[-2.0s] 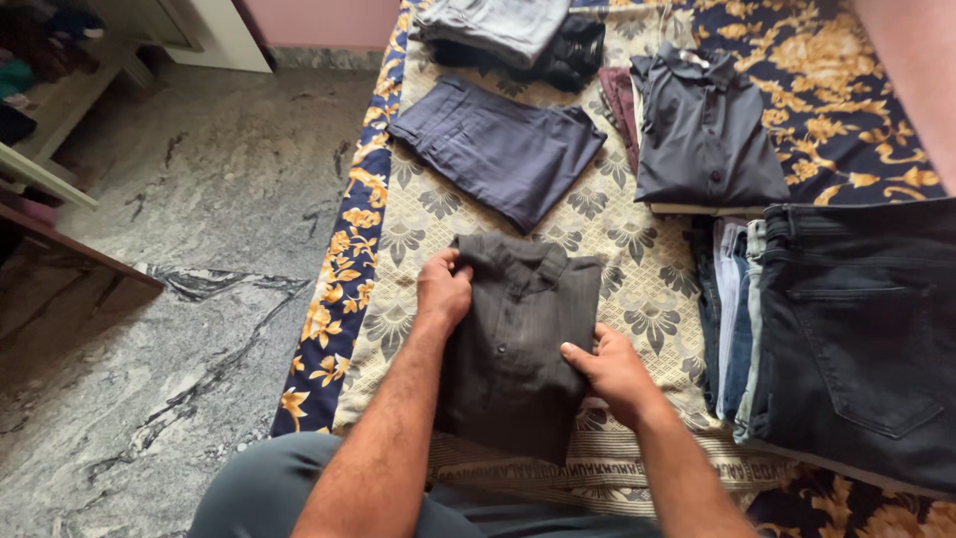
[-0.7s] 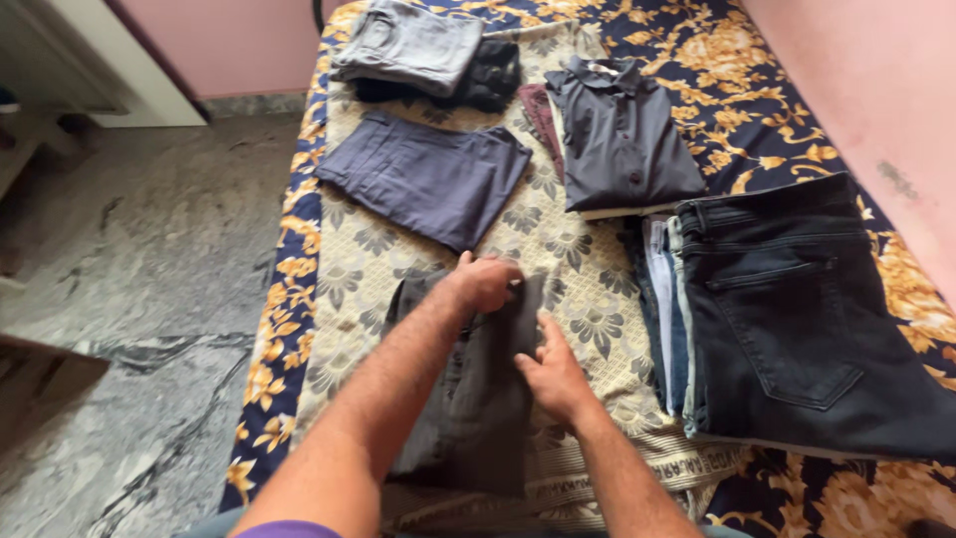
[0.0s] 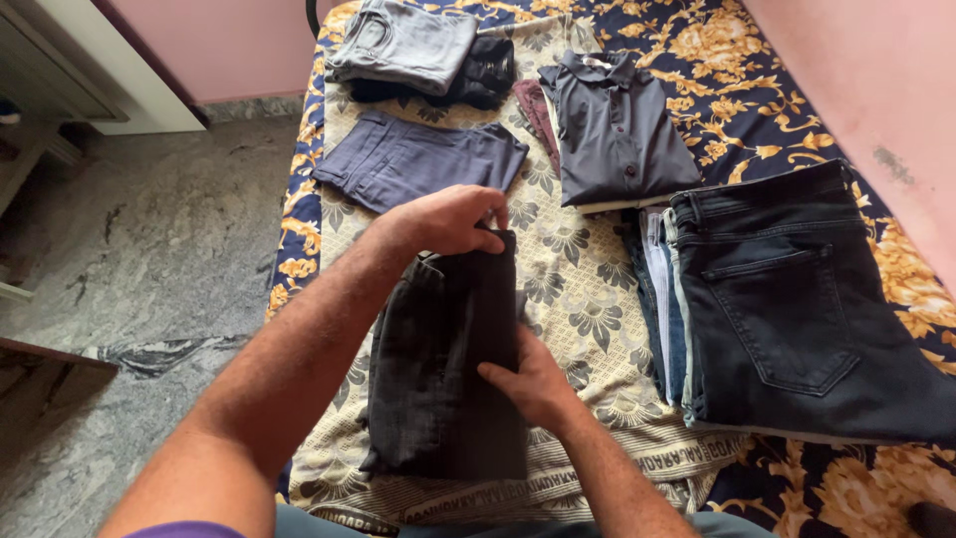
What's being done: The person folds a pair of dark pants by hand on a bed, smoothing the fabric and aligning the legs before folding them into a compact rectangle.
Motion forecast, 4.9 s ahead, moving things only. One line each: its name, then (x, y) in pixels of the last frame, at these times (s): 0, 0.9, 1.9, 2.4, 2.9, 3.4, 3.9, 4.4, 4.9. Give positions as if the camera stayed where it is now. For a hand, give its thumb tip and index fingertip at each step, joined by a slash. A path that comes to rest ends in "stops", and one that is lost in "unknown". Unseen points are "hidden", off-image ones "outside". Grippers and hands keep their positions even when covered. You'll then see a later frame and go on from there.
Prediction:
dark charcoal pinstriped button shirt: (447, 363) (463, 368) (502, 379) (498, 368) (496, 363) (491, 370) (490, 366) (498, 370) (505, 345)
left hand: (500, 250)/(499, 226) (473, 251)/(468, 243) (463, 414)/(428, 405) (461, 372)/(430, 357) (449, 317)/(434, 309) (438, 313)/(429, 311) (430, 311)/(416, 308) (468, 323)/(458, 314) (472, 310)/(465, 325)
right hand: (481, 364)/(488, 328) (507, 359)/(522, 369) (553, 376)/(582, 342) (483, 404)/(516, 343) (494, 375)/(521, 338) (508, 356)/(508, 338) (498, 366)/(497, 336) (519, 339)/(513, 320) (493, 383)/(482, 361)

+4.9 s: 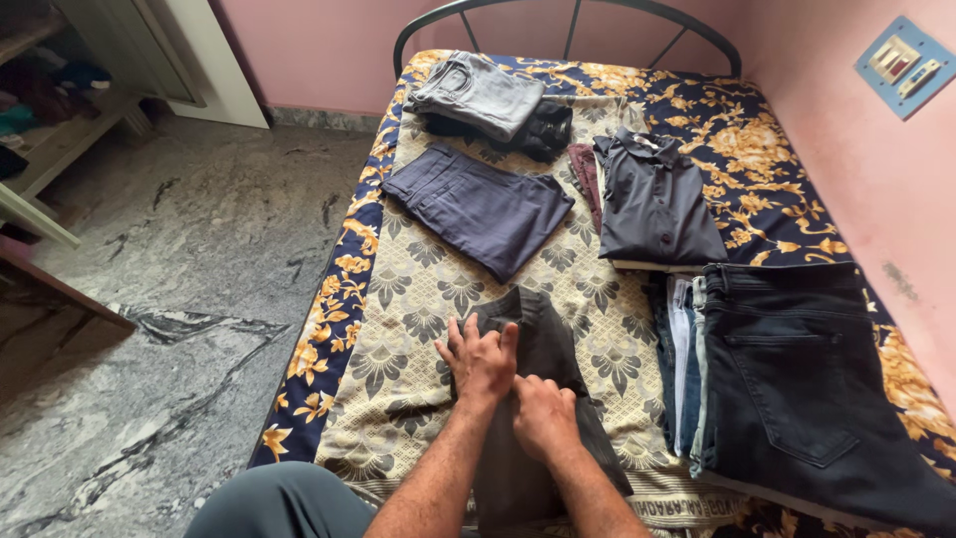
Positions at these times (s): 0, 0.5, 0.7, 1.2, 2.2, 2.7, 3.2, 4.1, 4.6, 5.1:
dark charcoal pinstriped button shirt: (535, 371) (531, 375) (531, 375) (529, 406) (527, 410) (531, 412) (543, 412) (556, 444) stops
left hand: (513, 332)/(501, 345) (511, 346)/(507, 322) (527, 356)/(517, 327) (488, 379)/(467, 356) (488, 465)/(470, 462) (505, 456)/(474, 450) (521, 457)/(530, 457) (523, 450)/(527, 453) (501, 432)/(476, 420) (479, 409)/(469, 406)
right hand: (519, 403)/(511, 382) (525, 389)/(545, 348) (527, 391)/(545, 349) (578, 400)/(604, 382) (590, 472)/(613, 474) (595, 451)/(593, 462) (608, 432)/(599, 427) (603, 488)/(603, 482) (597, 489)/(603, 492) (596, 494)/(600, 497)

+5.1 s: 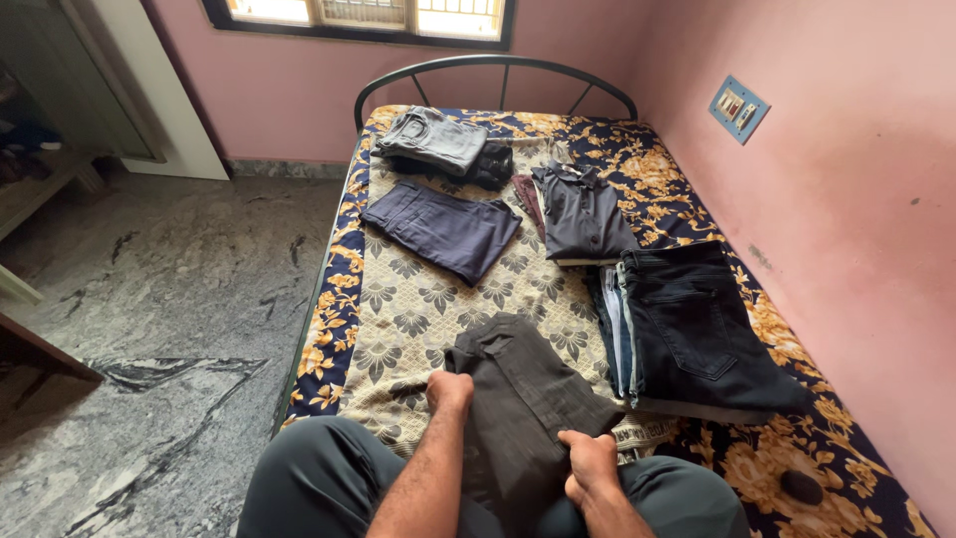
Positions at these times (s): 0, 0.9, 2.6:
dark charcoal pinstriped button shirt: (529, 400) (540, 393) (595, 207)
left hand: (463, 381)/(454, 382) (485, 350)/(497, 363) (556, 208)/(540, 205)
right hand: (564, 429)/(567, 434) (572, 422)/(570, 418) (530, 383)/(537, 384)

